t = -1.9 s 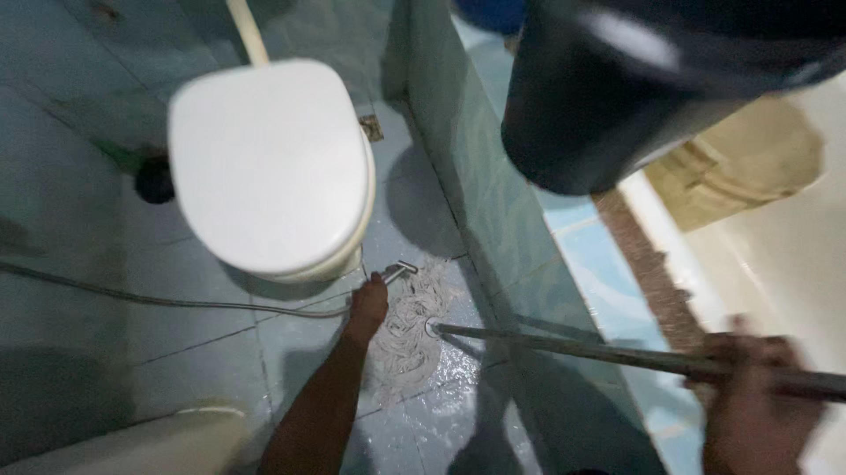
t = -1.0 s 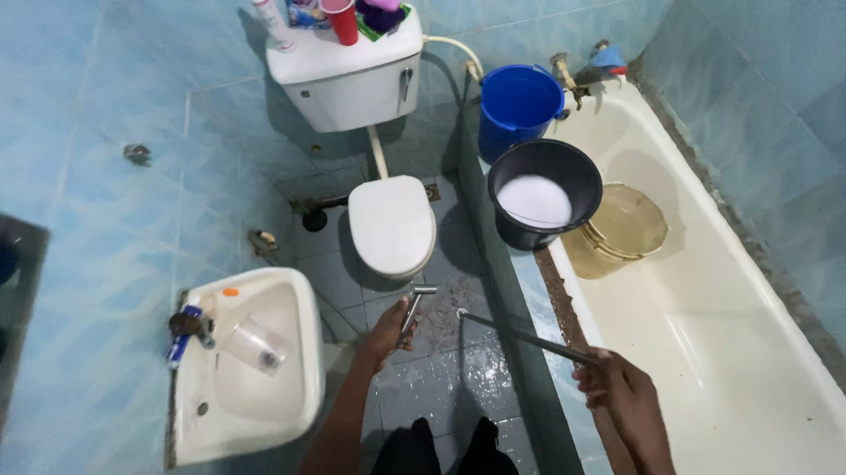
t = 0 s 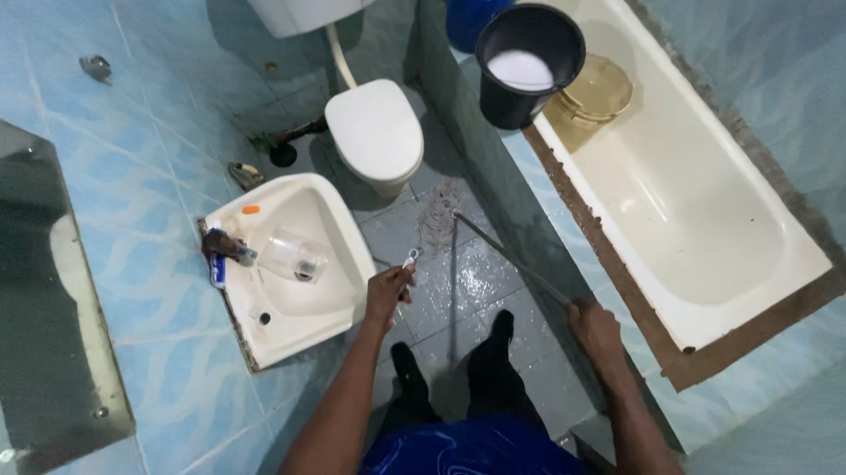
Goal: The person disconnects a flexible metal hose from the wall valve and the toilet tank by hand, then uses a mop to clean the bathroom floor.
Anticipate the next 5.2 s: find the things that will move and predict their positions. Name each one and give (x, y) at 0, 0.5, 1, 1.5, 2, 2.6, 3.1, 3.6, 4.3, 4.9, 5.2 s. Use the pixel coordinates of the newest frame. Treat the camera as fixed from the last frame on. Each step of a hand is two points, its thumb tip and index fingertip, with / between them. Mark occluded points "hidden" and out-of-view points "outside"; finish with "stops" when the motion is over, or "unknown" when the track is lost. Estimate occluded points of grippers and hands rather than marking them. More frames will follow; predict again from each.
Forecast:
string mop with long handle: (509, 257) (519, 253) (552, 234) (564, 217) (576, 202) (582, 204) (580, 191) (601, 154) (594, 149) (575, 123) (570, 113)
chrome bidet sprayer head: (410, 261) (417, 259) (407, 231) (422, 231) (433, 241) (437, 242) (438, 249) (456, 226) (424, 203) (404, 151) (408, 137)
left hand: (412, 268)/(416, 277) (415, 254)/(416, 245) (403, 236)/(395, 231) (407, 236)/(412, 228) (418, 246)/(424, 239) (420, 243)/(431, 237) (423, 250)/(432, 245) (446, 226)/(447, 221) (419, 204)/(413, 198) (397, 148)/(398, 144) (400, 134)/(403, 132)
right hand: (572, 306)/(576, 307) (580, 294)/(577, 295) (621, 270)/(617, 269) (641, 234)/(632, 238) (653, 213)/(645, 209) (637, 218)/(632, 211) (636, 188)/(630, 188) (660, 115)/(655, 120) (619, 124)/(632, 120) (595, 109)/(597, 107) (581, 102)/(584, 97)

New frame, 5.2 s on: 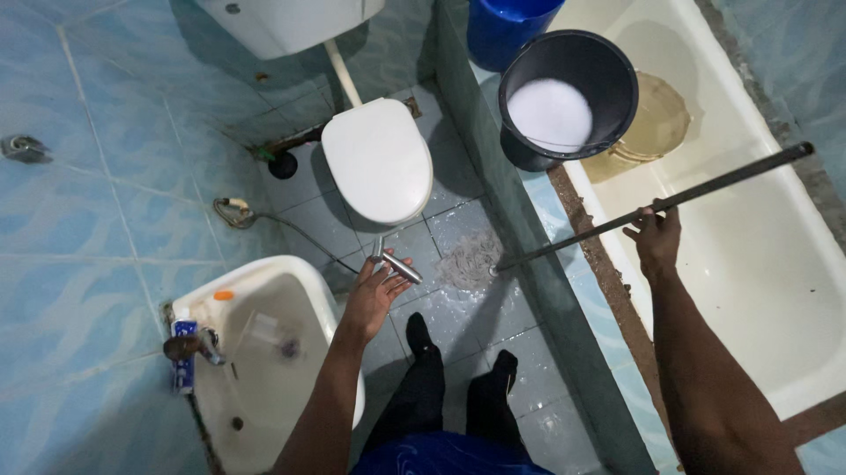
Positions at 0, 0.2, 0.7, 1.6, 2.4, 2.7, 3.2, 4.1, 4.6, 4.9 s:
string mop with long handle: (628, 219) (617, 190) (506, 319) stops
chrome bidet sprayer head: (398, 265) (402, 259) (408, 263) (509, 375) (486, 390) (466, 366) (447, 355) (460, 358) (463, 347) (484, 348)
flexible metal hose: (304, 235) (304, 235) (304, 235) (304, 235) (304, 235) (304, 235) (289, 230) (324, 279) (338, 275) (350, 273)
left hand: (385, 265)/(392, 253) (391, 258)/(396, 246) (403, 264)/(406, 252) (482, 383)/(497, 387) (404, 398)/(405, 401) (399, 352)/(398, 350) (385, 312)/(386, 305) (428, 353)/(429, 345) (441, 348)/(440, 337) (394, 320)/(399, 301)
right hand: (646, 209)/(652, 200) (626, 185)/(628, 179) (587, 201)/(595, 201) (524, 387)/(519, 367) (494, 380)/(490, 373) (469, 354)/(468, 348) (449, 344)/(448, 338) (451, 359)/(449, 349) (452, 348)/(454, 347) (471, 348)/(473, 346)

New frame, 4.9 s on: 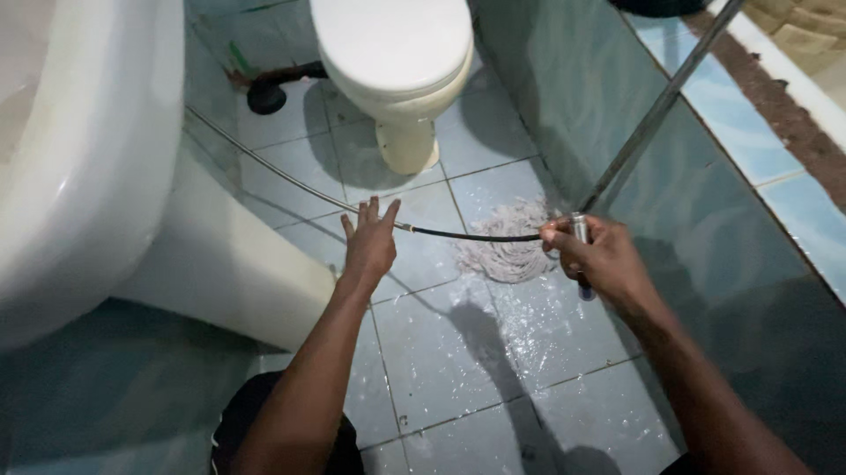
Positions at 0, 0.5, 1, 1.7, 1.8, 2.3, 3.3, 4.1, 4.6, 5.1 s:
chrome bidet sprayer head: (580, 237) (646, 220) (600, 228) (555, 233) (544, 232) (532, 247) (522, 253) (506, 257) (494, 267) (497, 267)
flexible metal hose: (324, 197) (325, 181) (305, 183) (301, 187) (300, 186) (294, 196) (294, 186) (290, 186) (301, 187) (303, 189)
left hand: (384, 236)/(397, 201) (420, 233)/(424, 205) (468, 246)/(469, 237) (481, 244)/(480, 234) (487, 249)/(486, 236) (489, 237)/(482, 241) (486, 258)/(483, 248) (481, 261)/(480, 263) (473, 271)/(474, 273) (472, 273)/(474, 279)
right hand: (550, 235)/(551, 242) (611, 216)/(608, 225) (575, 222)/(569, 233) (523, 233)/(523, 225) (514, 236)/(514, 226) (525, 229)/(511, 242) (530, 265)/(518, 236) (508, 270)/(503, 253) (495, 273)/(489, 265) (494, 273)/(493, 251)

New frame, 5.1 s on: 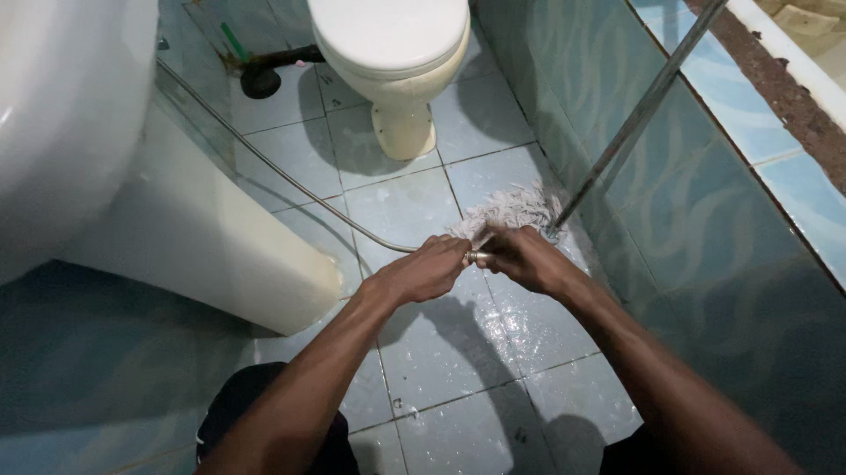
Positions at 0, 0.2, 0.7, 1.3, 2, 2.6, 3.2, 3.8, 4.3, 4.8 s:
chrome bidet sprayer head: (482, 256) (481, 257) (484, 254) (492, 244) (475, 248) (476, 246) (480, 243) (507, 213) (510, 217) (505, 205)
flexible metal hose: (291, 179) (291, 183) (292, 201) (320, 218) (300, 206) (291, 202) (287, 188) (255, 175) (258, 182) (265, 185)
left hand: (457, 262)/(459, 268) (458, 266)/(462, 267) (474, 272)/(475, 269) (479, 253)/(469, 250) (454, 253)/(464, 244) (424, 257)/(461, 245) (450, 242)/(456, 239) (429, 196)/(431, 177) (432, 201)/(437, 177) (430, 199)/(437, 182)
right hand: (479, 262)/(478, 241) (479, 260)/(476, 213) (479, 257)/(488, 185) (498, 261)/(495, 234) (493, 257)/(484, 241) (497, 260)/(485, 238) (498, 260)/(489, 237) (515, 230)/(515, 212) (514, 237)/(509, 213) (510, 226)/(507, 204)

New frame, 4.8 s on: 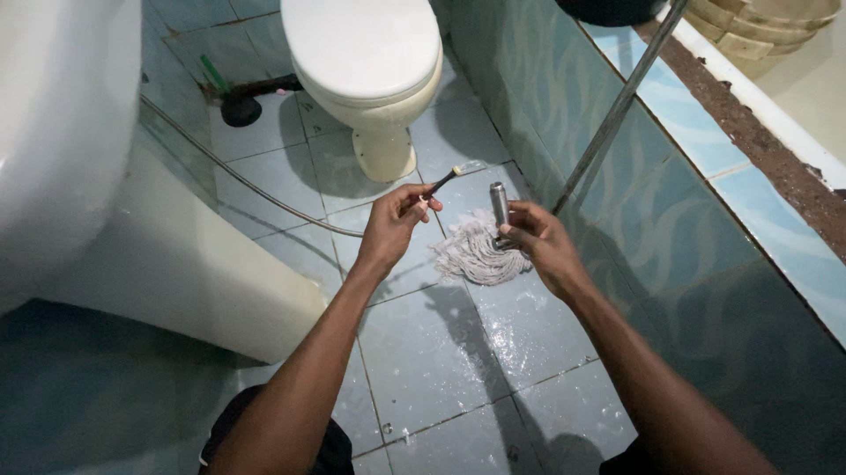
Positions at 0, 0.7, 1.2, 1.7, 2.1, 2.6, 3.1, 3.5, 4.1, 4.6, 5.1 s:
chrome bidet sprayer head: (500, 211) (493, 157) outside outside outside outside outside outside outside stops
flexible metal hose: (264, 194) (268, 184) (119, 9) hidden hidden outside outside outside outside (74, 145) (208, 392)
left hand: (426, 206)/(433, 189) (383, 156)/(382, 135) outside unknown
right hand: (505, 232)/(502, 210) (497, 172)/(495, 152) outside unknown

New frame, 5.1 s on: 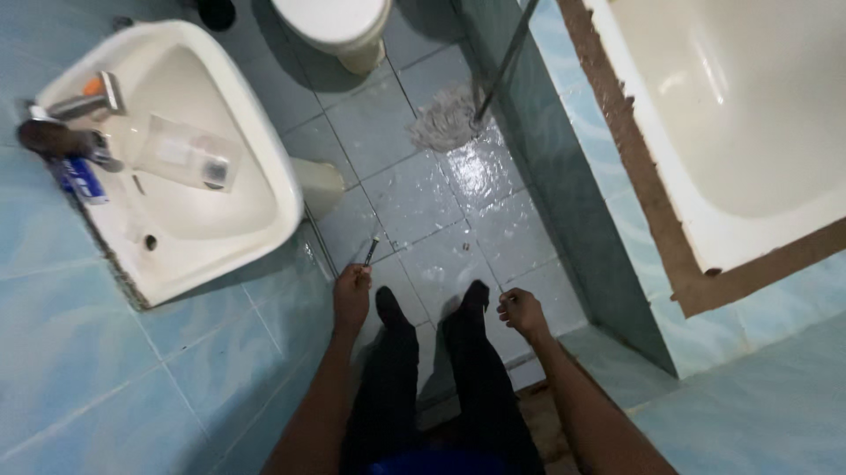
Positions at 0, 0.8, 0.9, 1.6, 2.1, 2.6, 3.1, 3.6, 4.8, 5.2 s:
flexible metal hose: (321, 244) (333, 184) (337, 190) (341, 201) (338, 209) (343, 209) stops
small metal nut piece: (465, 245) (465, 245) (443, 242) hidden hidden hidden hidden hidden hidden hidden
left hand: (366, 268)/(368, 275) (380, 230)/(380, 235) (386, 227)/(385, 231) (386, 226)/(380, 231) (386, 228)/(381, 229) (373, 233)/(372, 231) (373, 231)/(369, 230) (371, 234)/(368, 232) (374, 241)/(372, 238) (374, 240)/(373, 238)
right hand: (504, 297)/(500, 301) (454, 250)/(459, 248) (454, 244)/(459, 243) (411, 248)/(412, 247) (411, 245)/(406, 243) (405, 248)/(403, 246) (411, 244)/(410, 242) (417, 233)/(415, 234) (409, 238)/(409, 236) (409, 231)/(413, 235)

